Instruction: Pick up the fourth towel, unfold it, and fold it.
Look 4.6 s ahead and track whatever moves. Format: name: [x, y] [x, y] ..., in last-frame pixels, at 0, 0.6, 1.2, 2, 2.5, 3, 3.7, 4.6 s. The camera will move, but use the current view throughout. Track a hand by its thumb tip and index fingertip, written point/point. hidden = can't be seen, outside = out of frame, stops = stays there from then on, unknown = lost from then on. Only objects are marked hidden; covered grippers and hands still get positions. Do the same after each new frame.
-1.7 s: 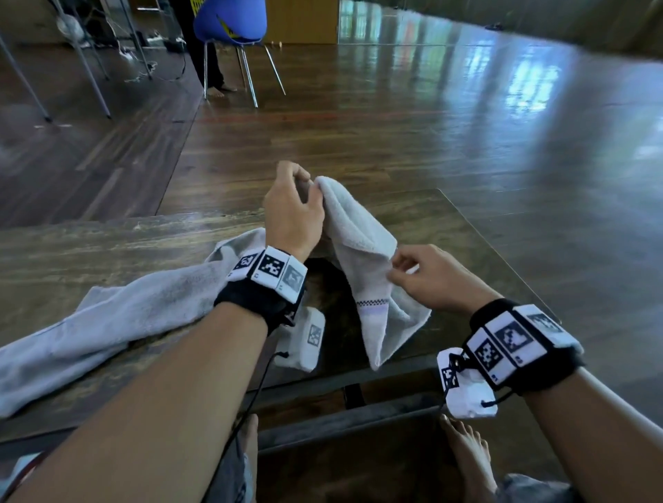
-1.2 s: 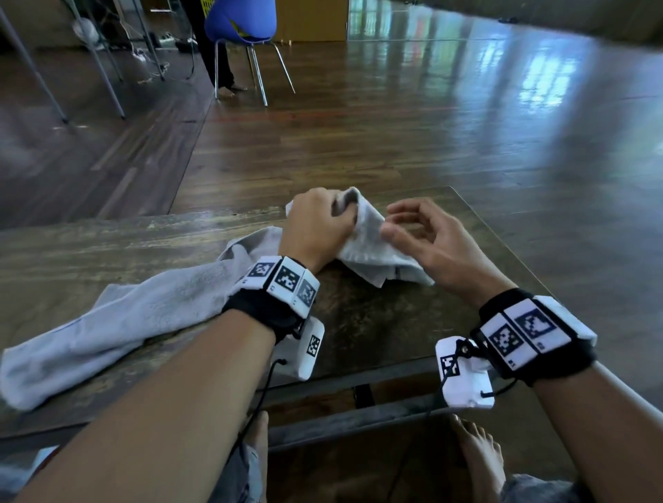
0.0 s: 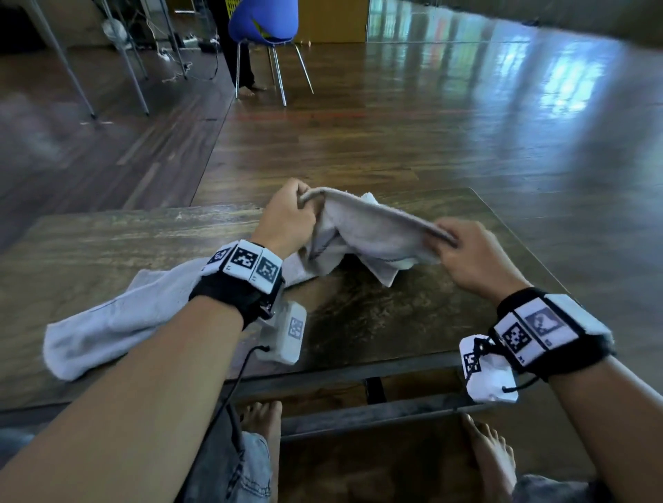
small white towel with checkered stripe: [368, 230] [390, 304] [444, 216] [414, 252] [417, 269] [418, 277] [384, 158] [336, 138]
long pale grey towel: [155, 301] [155, 301] [175, 293] [165, 283] stops
left hand: [316, 197]/[315, 205] [363, 255]/[354, 263] [357, 275]/[346, 250] [387, 243]/[373, 230] [378, 258]/[346, 259] [386, 261]/[382, 266] [358, 175]/[362, 182] [266, 81]/[275, 77]
right hand: [431, 240]/[433, 254] [405, 262]/[410, 276] [464, 199]/[456, 199] [423, 209]/[414, 213] [472, 220]/[472, 238] [439, 265]/[444, 279] [400, 131]/[399, 138] [405, 116]/[400, 104]

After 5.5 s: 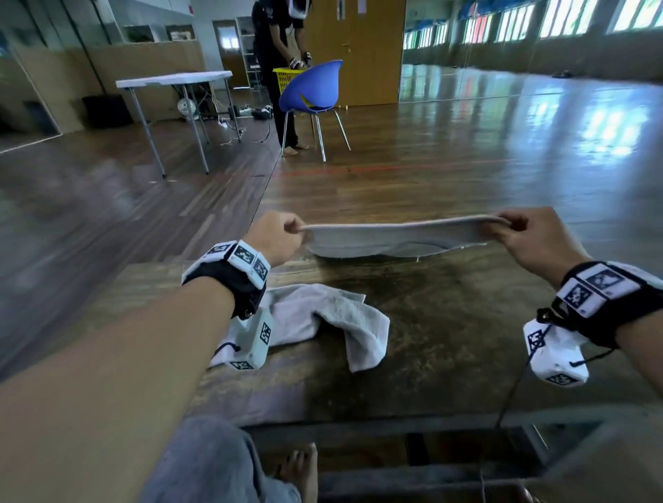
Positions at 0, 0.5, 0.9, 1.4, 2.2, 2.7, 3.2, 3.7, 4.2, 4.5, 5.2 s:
small white towel with checkered stripe: [394, 236] [510, 343] [484, 397] [459, 376] [462, 375] [467, 371] [452, 361] [464, 370] [468, 370] [466, 370] [474, 373]
left hand: [309, 237]/[307, 241] [360, 302]/[355, 310] [392, 339]/[382, 348] [423, 311]/[406, 319] [441, 314]/[435, 311] [417, 287]/[404, 298] [378, 291]/[380, 288] [494, 297]/[482, 285] [487, 288]/[480, 287] [498, 282]/[480, 285] [495, 280]/[486, 281]
right hand: [482, 225]/[476, 224] outside/[645, 314] [592, 377]/[595, 391] [536, 319]/[549, 335] [504, 307]/[526, 323] [536, 297]/[544, 313] [522, 292]/[529, 287] [492, 290]/[486, 282] [508, 289]/[499, 283] [499, 292]/[498, 271] [503, 286]/[499, 280]

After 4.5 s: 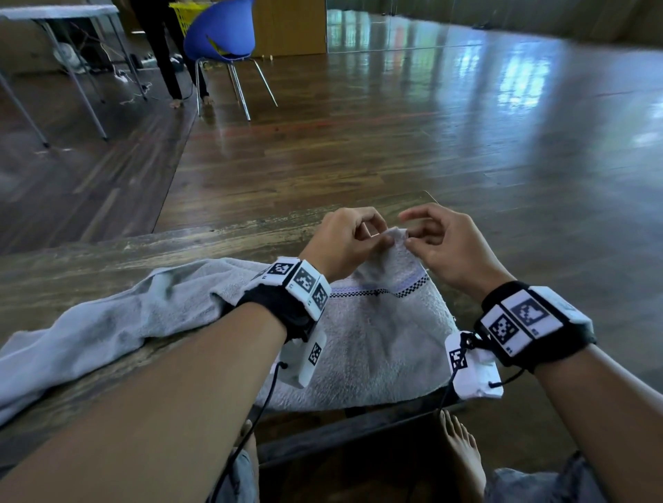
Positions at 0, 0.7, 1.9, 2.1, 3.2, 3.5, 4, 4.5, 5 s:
small white towel with checkered stripe: [373, 327] [381, 328] [374, 314] [374, 314] [389, 222] [388, 208] [378, 266] [387, 275] [398, 294]
left hand: [398, 233]/[383, 238] [396, 231]/[388, 233] [321, 250]/[297, 257] [299, 251]/[292, 252] [290, 164]/[287, 159] [304, 222]/[299, 213] [289, 309]/[287, 301] [307, 265]/[303, 268] [314, 262]/[306, 265]
right hand: [402, 242]/[399, 221] [405, 237]/[400, 230] [467, 219]/[466, 218] [467, 229]/[469, 230] [509, 164]/[515, 157] [500, 219]/[498, 220] [470, 294]/[474, 299] [479, 251]/[481, 259] [472, 257]/[480, 262]

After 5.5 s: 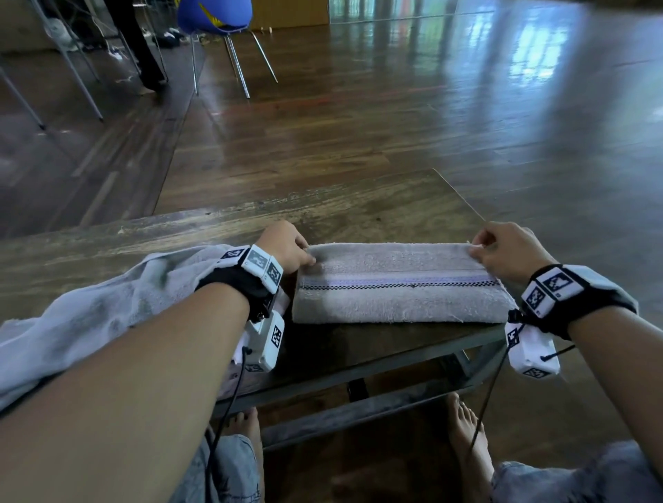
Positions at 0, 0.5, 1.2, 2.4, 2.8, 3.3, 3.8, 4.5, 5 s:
small white towel with checkered stripe: [399, 283] [389, 181] [374, 244] [375, 245] [387, 269] [385, 283] [382, 282] [383, 284] [376, 282]
left hand: [315, 261]/[308, 263] [283, 178]/[285, 165] [291, 257]/[275, 257] [324, 265]/[324, 265] [353, 267]/[346, 266] [377, 292]/[378, 263] [373, 311]/[370, 254] [344, 317]/[326, 249] [323, 279]/[308, 252]
right hand: [469, 249]/[475, 252] [497, 168]/[503, 157] [458, 256]/[472, 271] [440, 265]/[434, 264] [421, 255]/[417, 260] [395, 279]/[390, 256] [385, 306]/[383, 255] [426, 308]/[447, 252] [370, 327]/[372, 278]

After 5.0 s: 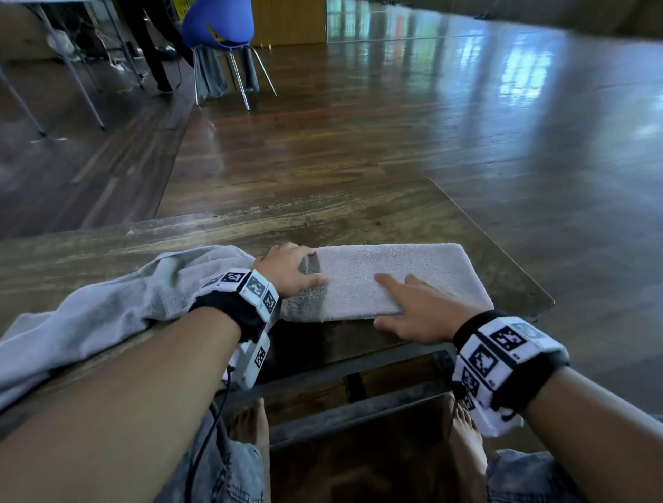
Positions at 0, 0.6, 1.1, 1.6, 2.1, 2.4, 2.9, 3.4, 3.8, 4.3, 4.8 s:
small white towel with checkered stripe: [378, 280] [367, 265] [369, 267] [374, 248] [355, 278] [354, 275] [352, 275] [348, 275] [356, 279] stops
left hand: [327, 276]/[312, 252] [333, 259]/[322, 248] [309, 275]/[339, 259] [338, 234]/[321, 250] [331, 244]/[313, 264] [327, 249]/[314, 257] [325, 249]/[309, 246] [328, 257]/[312, 240] [362, 280]/[349, 245] [364, 282]/[345, 244] [356, 269]/[325, 249]
right hand: [373, 320]/[374, 276] [397, 290]/[386, 254] [408, 298]/[386, 256] [363, 305]/[368, 278] [378, 263]/[384, 265] [378, 252]/[381, 256] [375, 256]/[376, 226] [380, 271]/[414, 285] [357, 280]/[357, 251] [348, 292]/[366, 246] [347, 295]/[370, 245]

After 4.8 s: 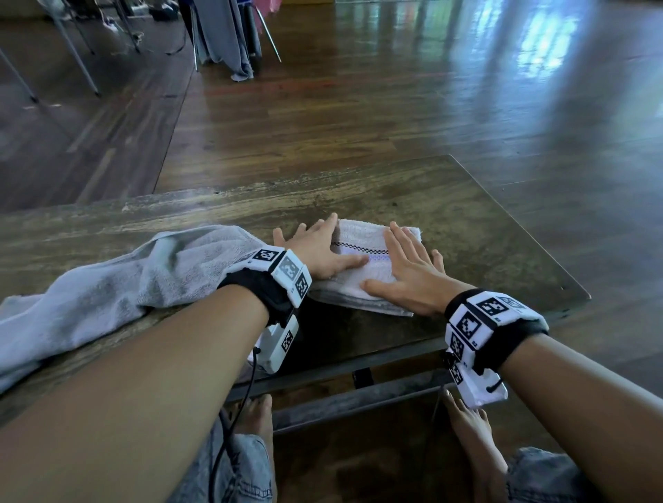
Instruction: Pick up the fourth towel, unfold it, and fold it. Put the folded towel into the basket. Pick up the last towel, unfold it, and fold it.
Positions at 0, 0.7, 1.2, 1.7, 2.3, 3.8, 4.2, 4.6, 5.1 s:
small white towel with checkered stripe: [367, 265] [375, 254] [368, 231] [240, 143] outside outside outside outside hidden
long pale grey towel: [135, 280] [135, 280] [135, 280] [135, 280] [135, 280] [135, 280] outside [86, 280] [245, 205]
left hand: [370, 256]/[336, 231] [364, 229]/[354, 217] [358, 213]/[343, 192] [182, 101]/[178, 85] outside outside outside outside [252, 2]/outside
right hand: [360, 283]/[386, 229] [367, 258]/[397, 213] [380, 203]/[391, 230] [293, 137]/[291, 129] outside outside outside/[8, 337] [23, 266]/[68, 204] [230, 88]/[237, 80]

